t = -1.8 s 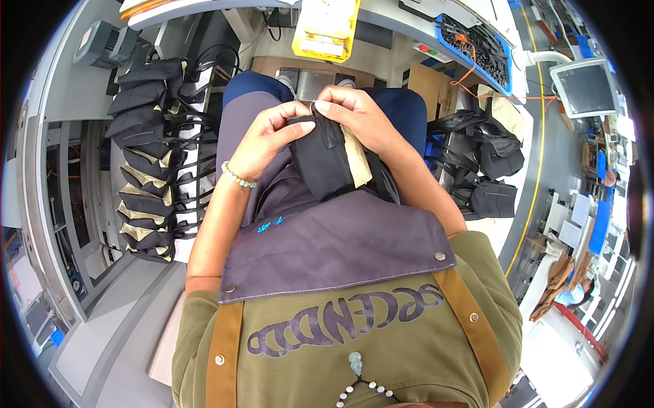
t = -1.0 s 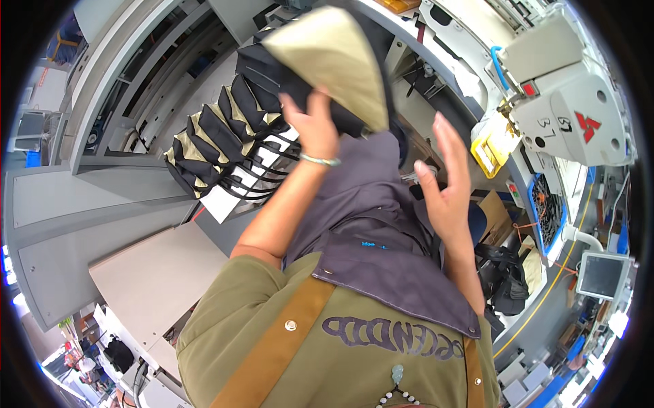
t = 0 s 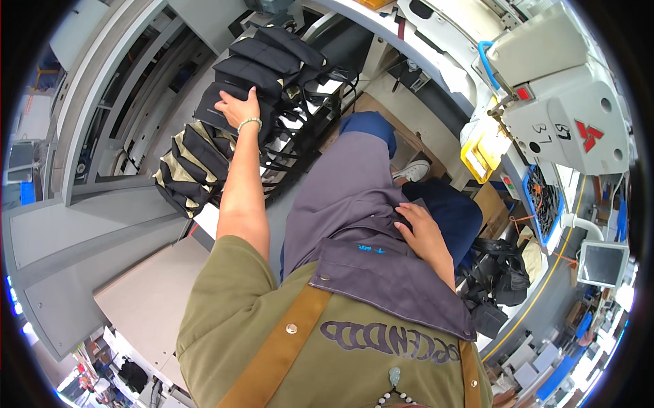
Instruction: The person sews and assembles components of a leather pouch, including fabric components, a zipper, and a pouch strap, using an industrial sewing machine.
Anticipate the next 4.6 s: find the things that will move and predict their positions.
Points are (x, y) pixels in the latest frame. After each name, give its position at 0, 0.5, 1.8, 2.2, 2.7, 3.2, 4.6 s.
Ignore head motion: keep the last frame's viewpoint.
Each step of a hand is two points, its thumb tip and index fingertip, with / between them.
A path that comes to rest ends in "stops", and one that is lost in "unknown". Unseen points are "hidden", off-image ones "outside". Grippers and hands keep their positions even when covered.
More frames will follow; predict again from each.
black and cream pouch: (231, 110) (240, 88) (235, 105) stops
black and cream pouch: (505, 273) (505, 273) (505, 273) (502, 277) (443, 209) (255, 180) (355, 230)
left hand: (254, 91)/(219, 93) (225, 79)/(212, 73) (389, 158)/(396, 157) (425, 227)/(434, 226) (459, 208)/(460, 193) (332, 141)/(328, 116) (437, 259)/(427, 234)
right hand: (399, 225)/(401, 210) (399, 229)/(400, 217) (524, 287)/(524, 281) (513, 268)/(509, 277) (434, 252)/(443, 263) (447, 199)/(464, 188) (366, 227)/(352, 221)

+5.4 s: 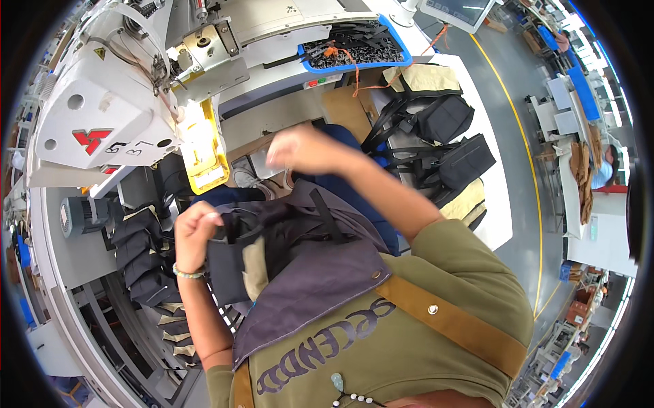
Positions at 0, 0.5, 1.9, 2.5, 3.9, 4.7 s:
black and cream pouch: (239, 263) (248, 260) (255, 267) (243, 229) (255, 269) (256, 268)
short black strap: hidden hidden (330, 74) (306, 132) (257, 195) (251, 202)
left hand: (215, 214)/(216, 225) (229, 214)/(231, 221) (242, 201)/(251, 204) (194, 176)/(213, 190) (260, 211)/(273, 220) (252, 214)/(254, 209)
right hand: (274, 161)/(273, 162) (330, 59)/(331, 59) (350, 78)/(354, 77) (311, 138)/(317, 137) (264, 176)/(258, 178) (260, 183)/(252, 191)

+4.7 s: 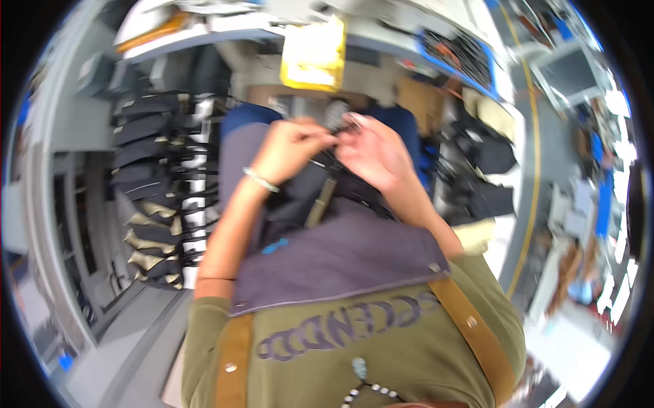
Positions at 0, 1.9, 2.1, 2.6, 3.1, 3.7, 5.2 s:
black and cream pouch: (305, 196) (286, 123) (279, 133) (301, 179) (291, 185) (314, 155) (314, 155)
short black strap: (338, 131) hidden hidden (351, 73) (352, 32) hidden (324, 57)
left hand: (331, 142)/(333, 139) (293, 54)/(288, 69) (281, 84)/(274, 94) (338, 110)/(341, 127) (317, 114)/(318, 132) (320, 131)/(326, 109) (315, 105)/(315, 74)
right hand: (361, 119)/(349, 121) (367, 11)/(359, 4) (359, 11)/(357, 13) (349, 74)/(340, 70) outside (363, 9)/(362, 12) (356, 76)/(344, 62)

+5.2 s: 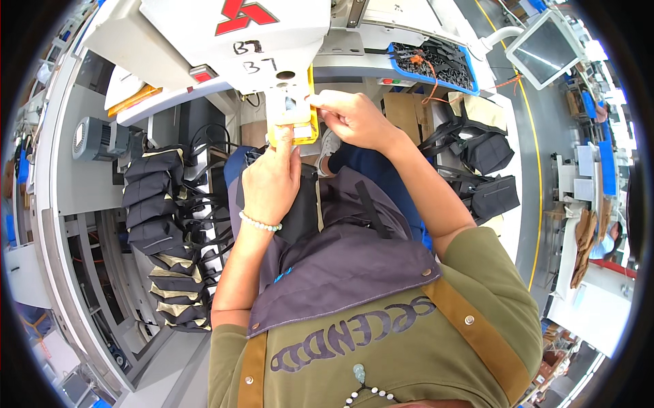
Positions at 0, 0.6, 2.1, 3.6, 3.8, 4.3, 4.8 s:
black and cream pouch: (297, 207) (297, 207) (361, 241) (325, 213) (324, 213) (323, 208) (323, 205)
left hand: (293, 153)/(285, 125) (296, 163)/(292, 139) (355, 225)/(370, 212) (309, 190)/(312, 184) (310, 187)/(312, 183) (304, 184)/(310, 177) (305, 175)/(312, 173)
right hand: (325, 114)/(311, 104) (324, 131)/(302, 118) (334, 197)/(348, 190) (323, 179)/(322, 180) (321, 182)/(320, 181) (333, 166)/(336, 173) (333, 173)/(331, 172)

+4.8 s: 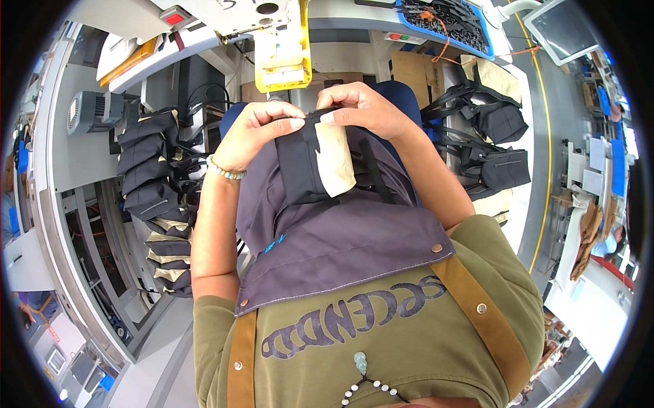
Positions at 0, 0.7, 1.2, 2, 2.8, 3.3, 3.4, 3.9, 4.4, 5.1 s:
black and cream pouch: (315, 156) (287, 128) (290, 102) (290, 84) stops
left hand: (297, 124)/(304, 122) (258, 87)/(249, 81) (257, 63)/(250, 56) (261, 56)/(252, 47) (267, 57)/(253, 36) (260, 61)/(252, 46) (261, 67)/(249, 50) (276, 90)/(251, 56) (273, 91)/(250, 55) (261, 76)/(252, 53)
right hand: (328, 121)/(326, 122) (314, 88)/(313, 96) (313, 55)/(313, 66) (309, 31)/(308, 43) (316, 30)/(310, 37) (316, 33)/(309, 37) (316, 37)/(311, 41) (314, 36)/(308, 41) (312, 32)/(307, 39) (316, 38)/(311, 43)

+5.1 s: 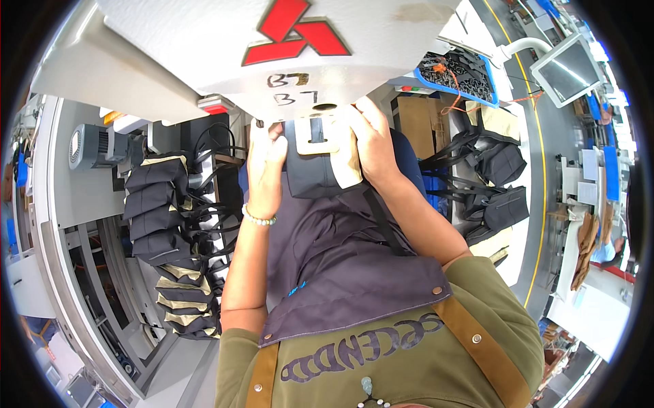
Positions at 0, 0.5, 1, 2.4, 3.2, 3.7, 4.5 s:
black and cream pouch: (321, 161) (318, 160) (319, 159) (307, 161) (311, 159) (320, 158) (329, 150)
left hand: (286, 148)/(274, 118) (281, 116)/(279, 91) (284, 116)/(279, 89) (311, 175)/(275, 125) unknown
right hand: (344, 111)/(338, 115) (345, 109)/(341, 115) (345, 108)/(340, 116) (316, 161)/(345, 95) (314, 163)/(346, 94) (343, 144)/(354, 95) (334, 153)/(347, 97)

